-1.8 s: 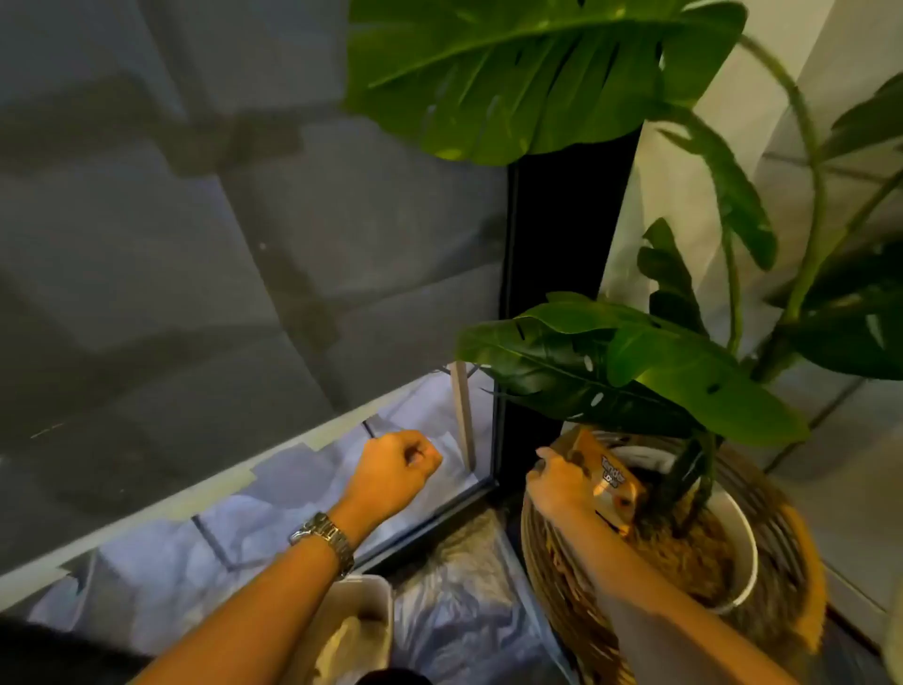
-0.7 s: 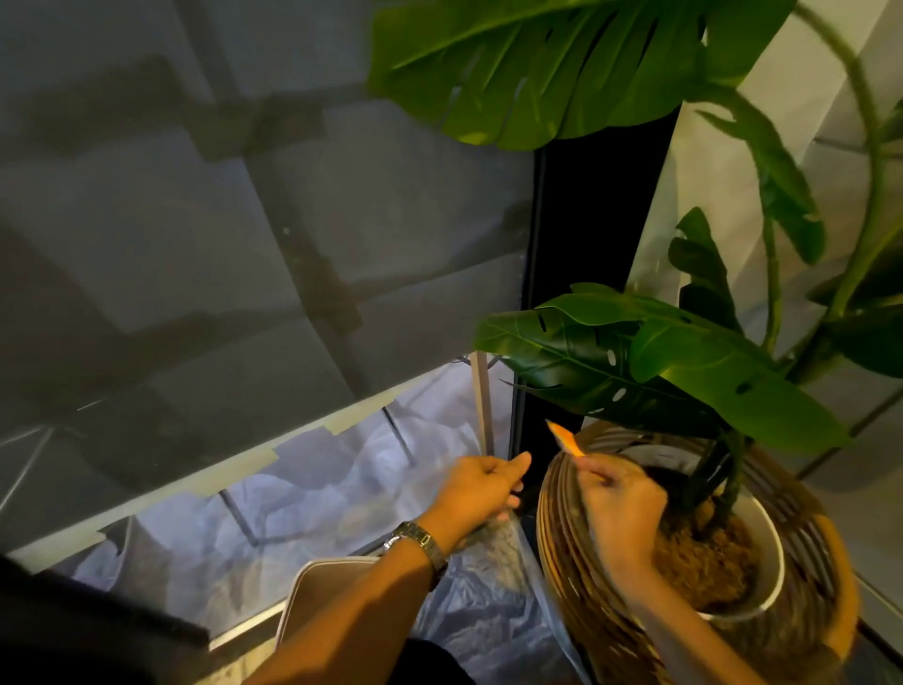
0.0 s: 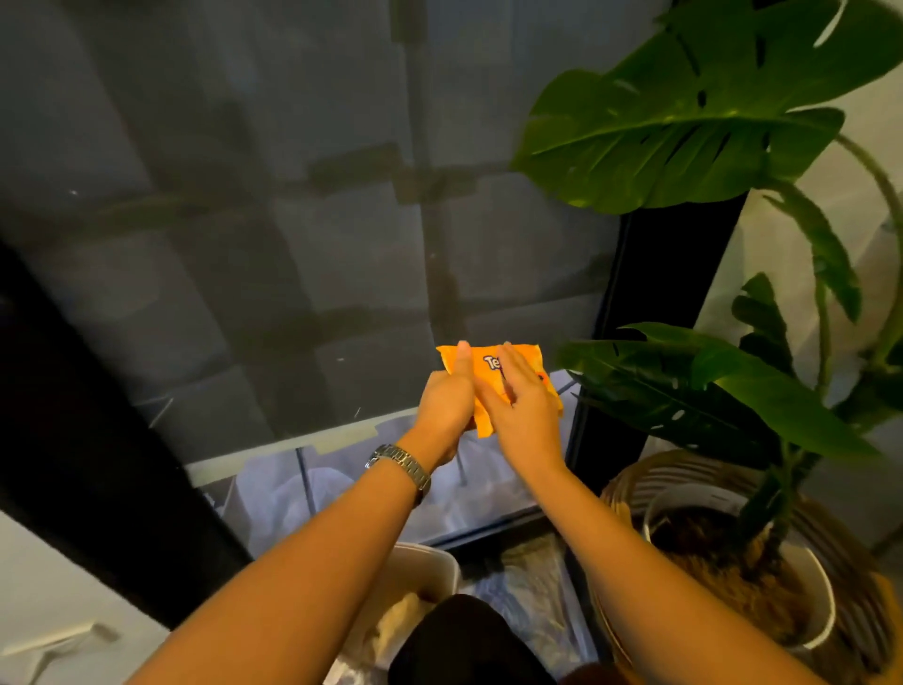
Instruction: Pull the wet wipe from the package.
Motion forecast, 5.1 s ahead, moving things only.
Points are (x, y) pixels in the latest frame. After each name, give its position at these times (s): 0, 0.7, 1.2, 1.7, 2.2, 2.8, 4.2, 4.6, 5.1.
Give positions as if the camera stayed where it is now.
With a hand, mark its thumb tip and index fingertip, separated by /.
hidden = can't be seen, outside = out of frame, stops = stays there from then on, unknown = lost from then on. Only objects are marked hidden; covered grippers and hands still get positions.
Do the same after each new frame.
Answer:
orange wet wipe package: (501, 384) (465, 361) (469, 349) (480, 313) (481, 319) (487, 309) (479, 285) (480, 287) (478, 312)
left hand: (464, 341)/(491, 385) (464, 322)/(456, 362) (454, 305)/(459, 351) (451, 276)/(469, 297) (441, 277)/(466, 297) (456, 260)/(474, 293) (480, 273)/(474, 303) (472, 272)/(469, 299) (480, 303)/(468, 326)
right hand: (478, 373)/(502, 337) (465, 360)/(470, 374) (481, 339)/(481, 375) (479, 316)/(482, 317) (502, 318)/(494, 322) (496, 316)/(504, 297) (489, 289)/(485, 316) (495, 292)/(486, 302) (503, 312)/(497, 330)

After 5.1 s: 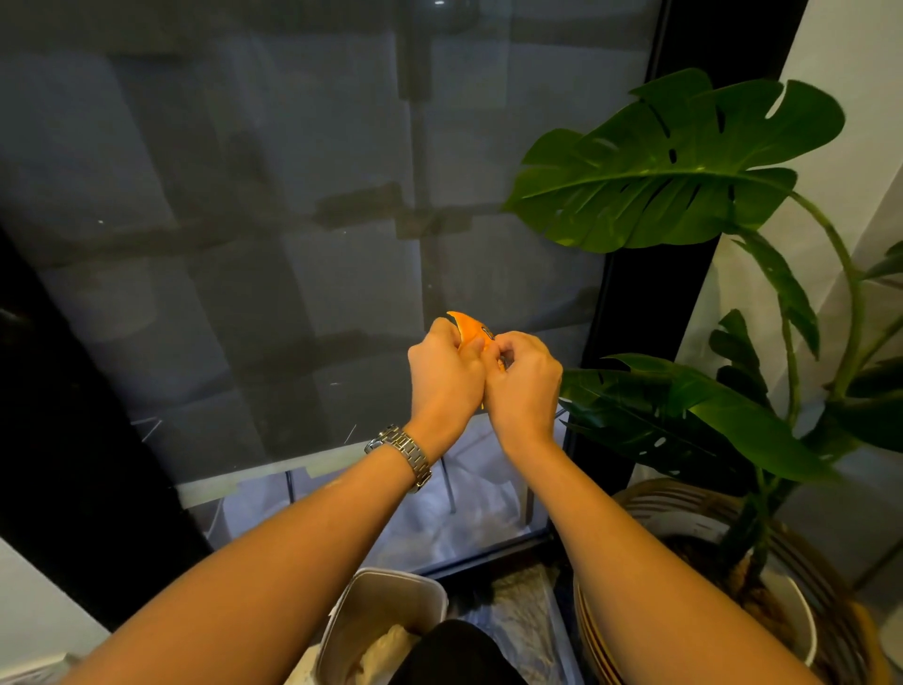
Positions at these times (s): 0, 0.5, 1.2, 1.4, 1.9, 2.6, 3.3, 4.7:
orange wet wipe package: (471, 336) (466, 356) (477, 386) (485, 389) (475, 390) (476, 397) (466, 392) (447, 356)
left hand: (473, 329)/(463, 348) (454, 332)/(451, 347) (478, 322)/(475, 358) (477, 330)/(484, 368) (479, 324)/(473, 368) (469, 341)/(481, 378) (468, 323)/(462, 360) (417, 293)/(417, 306)
right hand: (495, 337)/(489, 354) (469, 349)/(484, 369) (496, 357)/(495, 382) (503, 361)/(500, 387) (484, 343)/(467, 379) (496, 356)/(493, 384) (488, 349)/(469, 374) (533, 357)/(516, 382)

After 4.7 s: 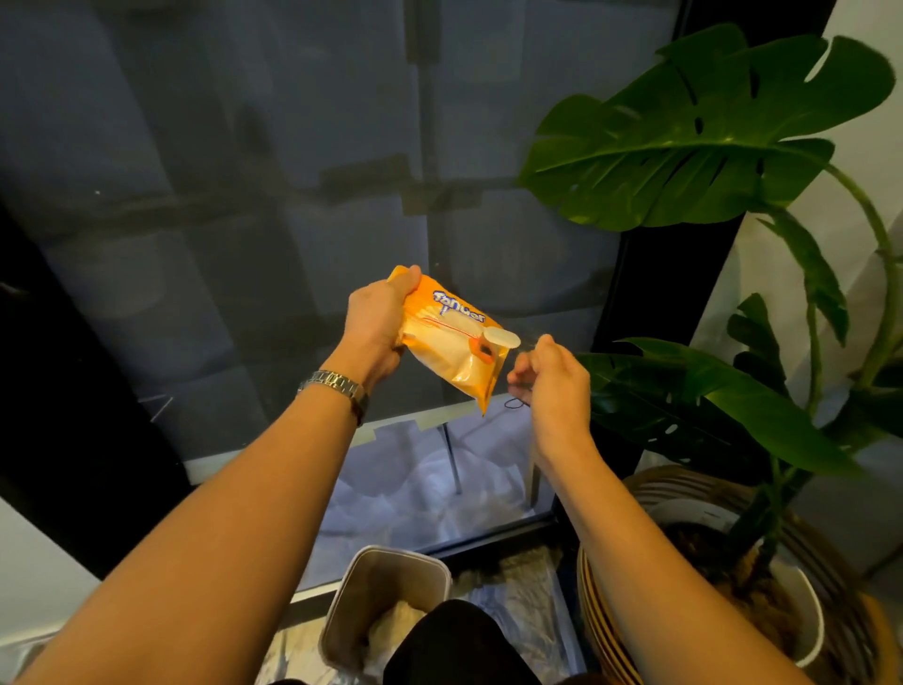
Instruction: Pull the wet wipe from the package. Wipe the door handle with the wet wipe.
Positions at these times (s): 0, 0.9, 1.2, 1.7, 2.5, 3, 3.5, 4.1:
orange wet wipe package: (451, 336) (489, 389) (506, 382) (510, 384) (516, 377) (516, 385) (533, 415) (525, 385)
white wet wipe: hidden hidden hidden hidden hidden (495, 336) (436, 342) (446, 433)
left hand: (421, 270)/(421, 284) (515, 310)/(498, 302) (512, 359)/(508, 351) (522, 359)/(515, 335) (520, 368)/(511, 362) (460, 297)/(480, 307) (454, 261)/(457, 275) (497, 349)/(500, 367)
right hand: (542, 338)/(523, 363) (490, 401)/(484, 395) (502, 401)/(499, 385) (504, 403)/(504, 386) (514, 394)/(514, 381) (527, 402)/(526, 392) (547, 430)/(550, 417) (583, 419)/(565, 382)

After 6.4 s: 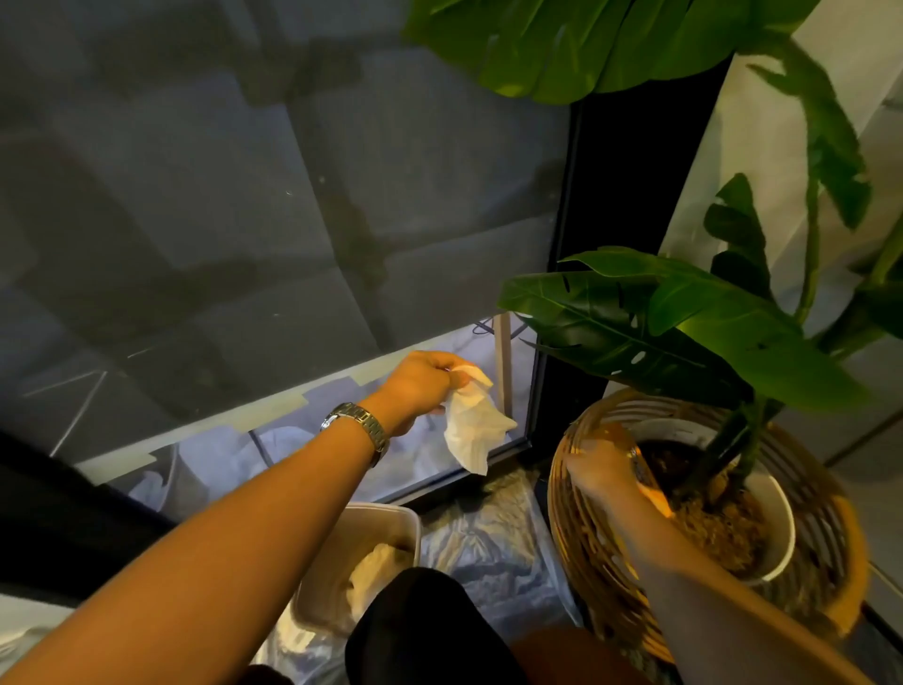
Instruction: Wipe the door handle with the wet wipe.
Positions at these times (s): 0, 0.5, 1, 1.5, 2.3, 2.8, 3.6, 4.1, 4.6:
white wet wipe: (474, 421) (284, 378) (19, 379) outside outside outside outside outside outside
left hand: (461, 375)/(472, 377) (283, 299)/(299, 304) outside/(1, 289) outside outside outside outside outside outside
right hand: (562, 444)/(575, 445) (355, 378)/(357, 386) (43, 335)/(53, 355) outside outside outside unknown

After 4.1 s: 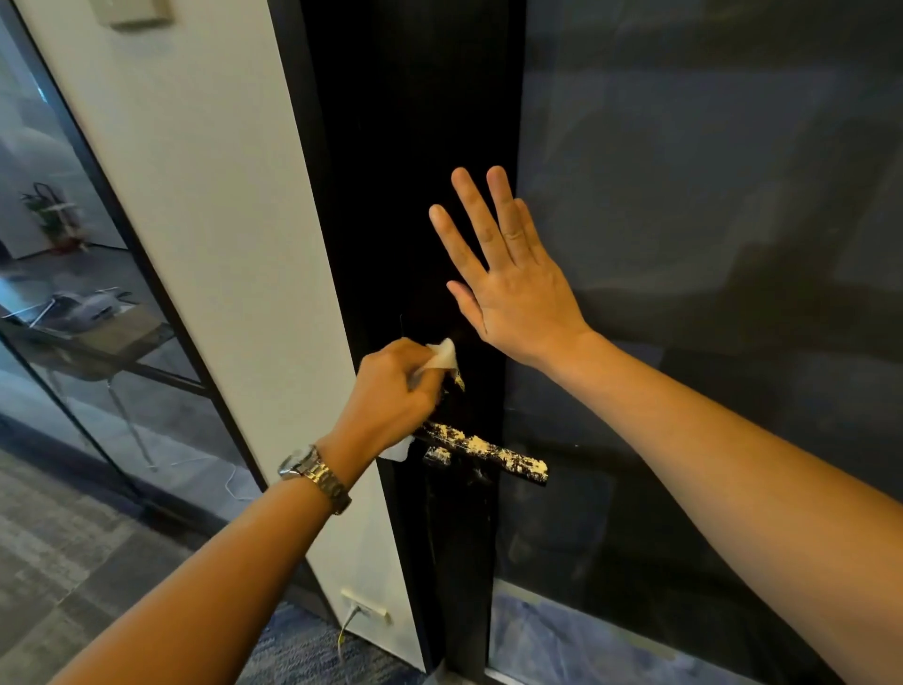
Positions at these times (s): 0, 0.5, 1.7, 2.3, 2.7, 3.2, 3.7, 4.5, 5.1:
white wet wipe: (436, 364) (442, 369) (461, 373) (425, 406) (451, 360) (412, 421) (421, 418) (432, 406) (425, 404)
left hand: (439, 356)/(446, 356) (460, 347)/(454, 360) (474, 393)/(480, 376) (430, 349)/(431, 358) (468, 382)/(470, 367) (405, 368)/(410, 382) (432, 366)/(432, 385) (428, 381)/(435, 392) (417, 388)/(418, 393)

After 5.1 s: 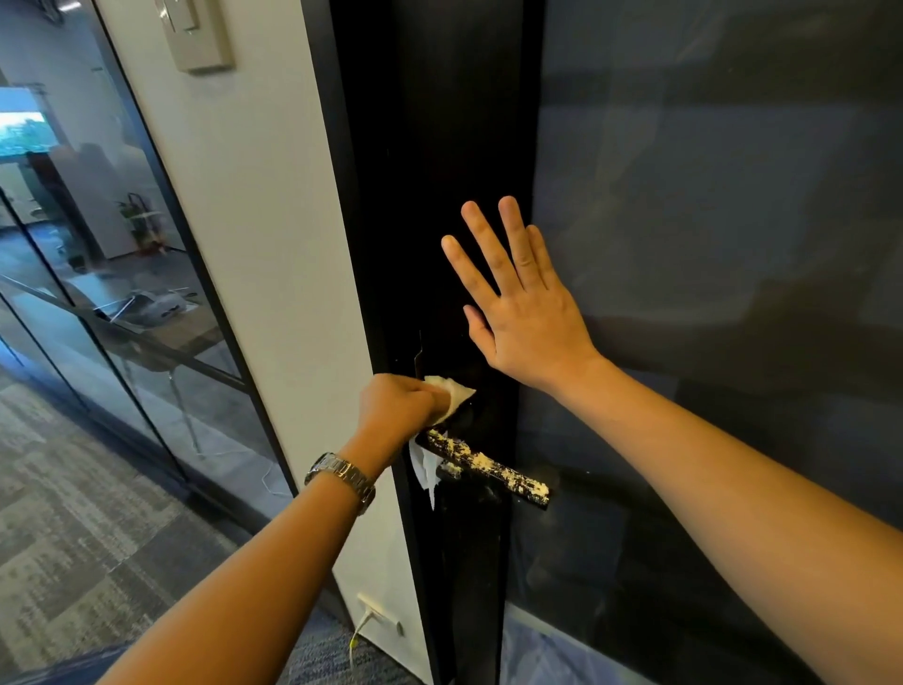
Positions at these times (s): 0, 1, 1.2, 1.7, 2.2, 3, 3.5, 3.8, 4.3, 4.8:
white wet wipe: (437, 417) (424, 437) (435, 435) (469, 438) (509, 454) (523, 470) (545, 497) (516, 550) (517, 522) (524, 495)
left hand: (431, 400)/(432, 406) (431, 418)/(441, 414) (444, 427)/(453, 422) (464, 442)/(478, 433) (499, 468)/(514, 457) (517, 465)/(525, 457) (540, 485)/(554, 472) (575, 490)/(536, 515) (546, 459)/(522, 481) (510, 459)/(514, 460)

